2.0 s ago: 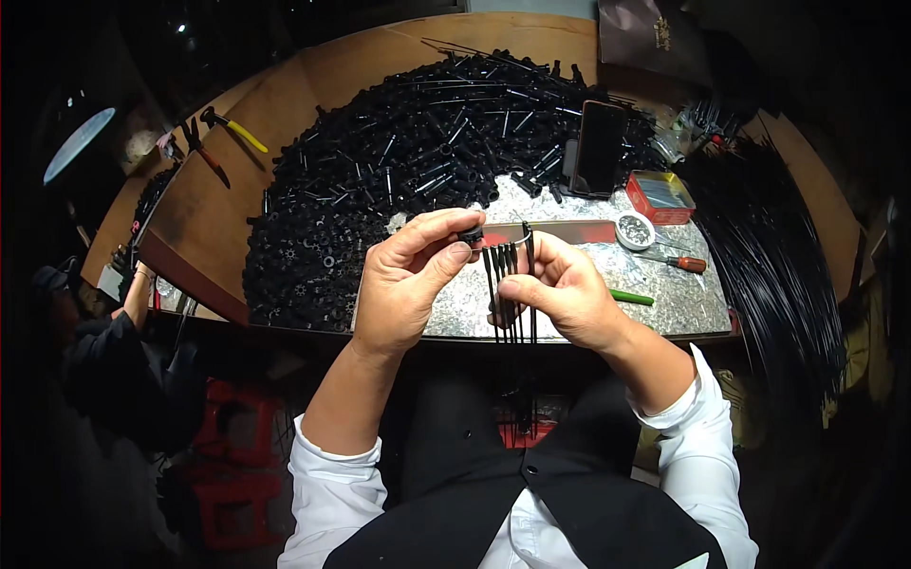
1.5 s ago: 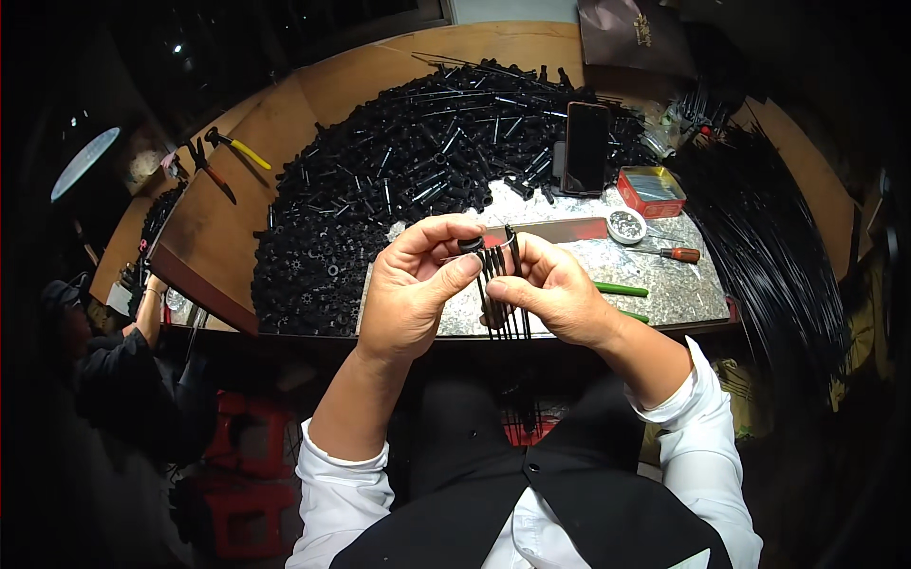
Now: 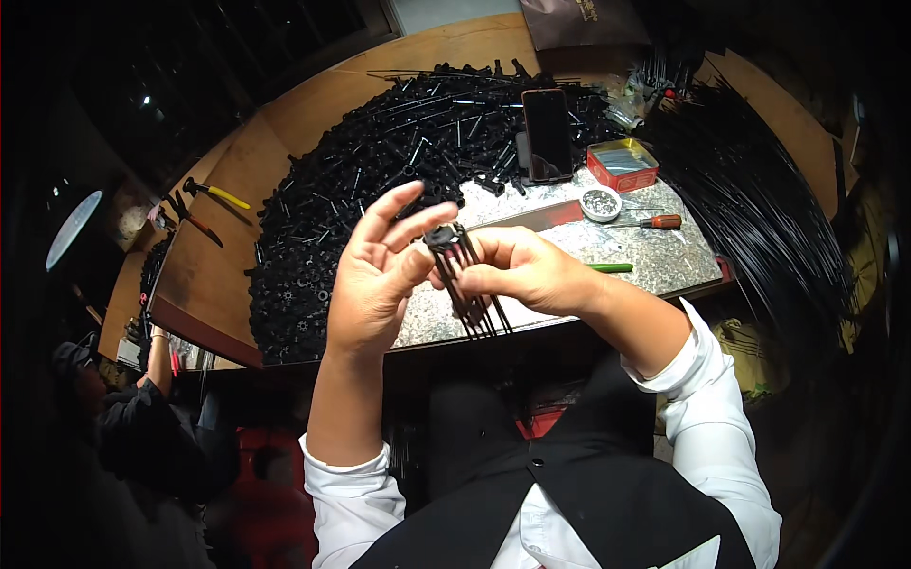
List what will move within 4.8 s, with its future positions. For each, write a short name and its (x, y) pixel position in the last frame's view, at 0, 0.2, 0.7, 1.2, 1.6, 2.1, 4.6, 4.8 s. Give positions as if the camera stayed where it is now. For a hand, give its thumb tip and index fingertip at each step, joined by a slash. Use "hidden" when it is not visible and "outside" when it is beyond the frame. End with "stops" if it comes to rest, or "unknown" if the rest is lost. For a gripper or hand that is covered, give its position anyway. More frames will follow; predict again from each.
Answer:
black plastic umbrella hub: (443, 236) (425, 245) (438, 284) (419, 308) (418, 313) (435, 324) (461, 365) (462, 366)
wired bundle of black umbrella ribs: (471, 289) (472, 302) (461, 322) hidden hidden hidden hidden hidden
green-handled pincers: (605, 269) (605, 269) (605, 269) (605, 269) (569, 275) (529, 264) (520, 370) (523, 367)
left hand: (429, 247)/(417, 186) (442, 261)/(419, 231) (449, 300)/(449, 271) (441, 298)/(418, 282) (441, 302)/(428, 295) (454, 312)/(447, 318) (506, 391)/(490, 352) (503, 386)/(488, 347)
right hand: (461, 278)/(444, 281) (449, 287)/(457, 278) (452, 314)/(471, 311) (491, 333)/(502, 305) (566, 299)/(580, 283) (550, 300)/(573, 281) (564, 384)/(549, 367) (561, 380)/(555, 367)

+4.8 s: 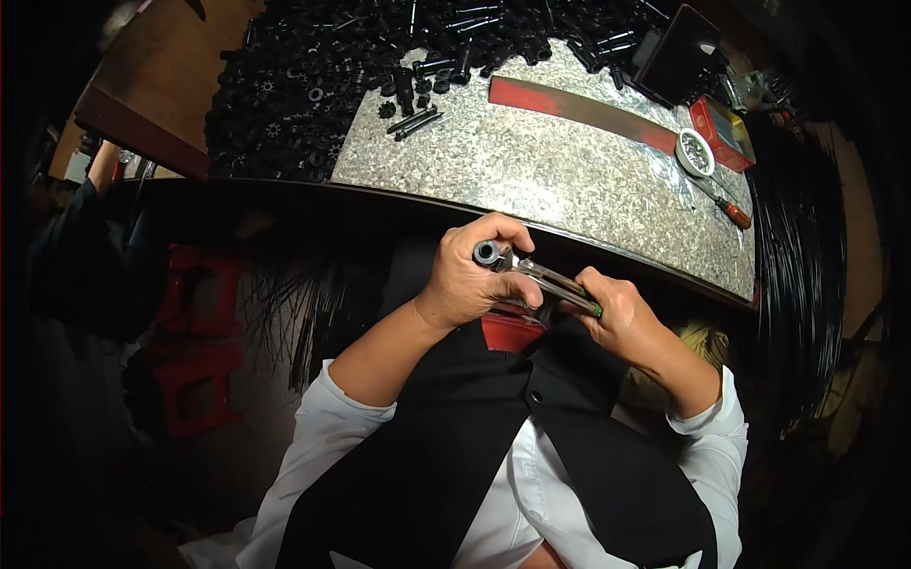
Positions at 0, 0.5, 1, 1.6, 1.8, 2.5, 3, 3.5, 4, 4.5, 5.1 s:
black plastic umbrella hub: (487, 253) (486, 258) (494, 269) (528, 269) (526, 275) (524, 282) (450, 251) (469, 256) (481, 257) (478, 257) (287, 193)
green-handled pincers: (552, 283) (694, 122) (669, 122) (632, 217) (616, 247) (587, 305) (547, 262) (562, 280) (562, 284) (556, 291) (583, 213)
left hand: (540, 309)/(525, 241) (549, 302)/(519, 223) (555, 326)/(524, 226) (588, 326)/(551, 214) (584, 330)/(547, 219) (579, 322)/(547, 220) (522, 309)/(485, 193) (536, 320)/(517, 223) (556, 318)/(522, 217) (549, 313)/(523, 222) (221, 220)/(313, 107)
right hand: (575, 311)/(577, 294) (705, 158)/(709, 154) (693, 151)/(696, 142) (575, 260)/(572, 260) (554, 280)/(553, 276) (540, 300)/(551, 276) (577, 320)/(567, 249) (608, 298)/(578, 249) (613, 308)/(587, 255) (622, 317)/(597, 269) (612, 264)/(633, 201)

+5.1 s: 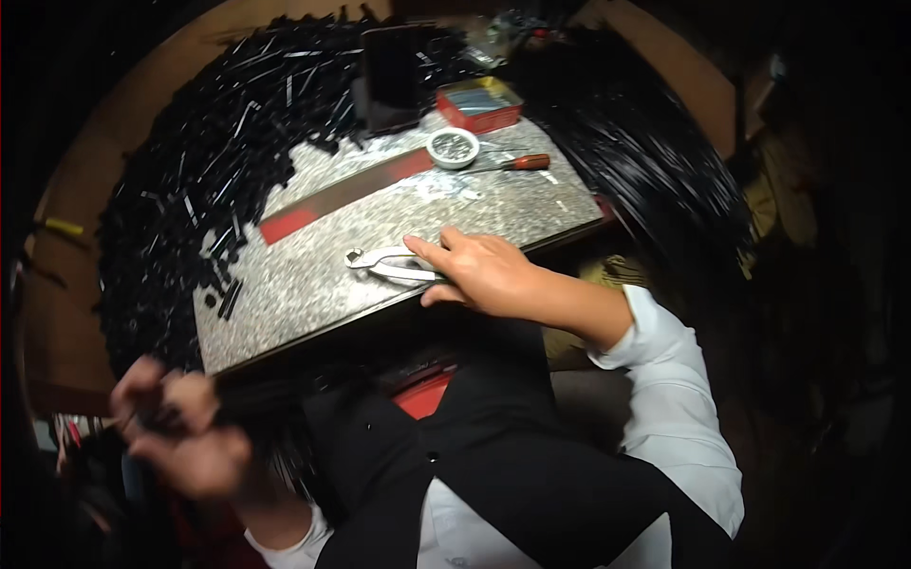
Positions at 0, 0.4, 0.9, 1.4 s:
green-handled pincers: (413, 266) (451, 242) stops
right hand: (432, 302)/(415, 240) (600, 153)/(600, 133) (633, 150)/(635, 145) (644, 103)/(660, 103)

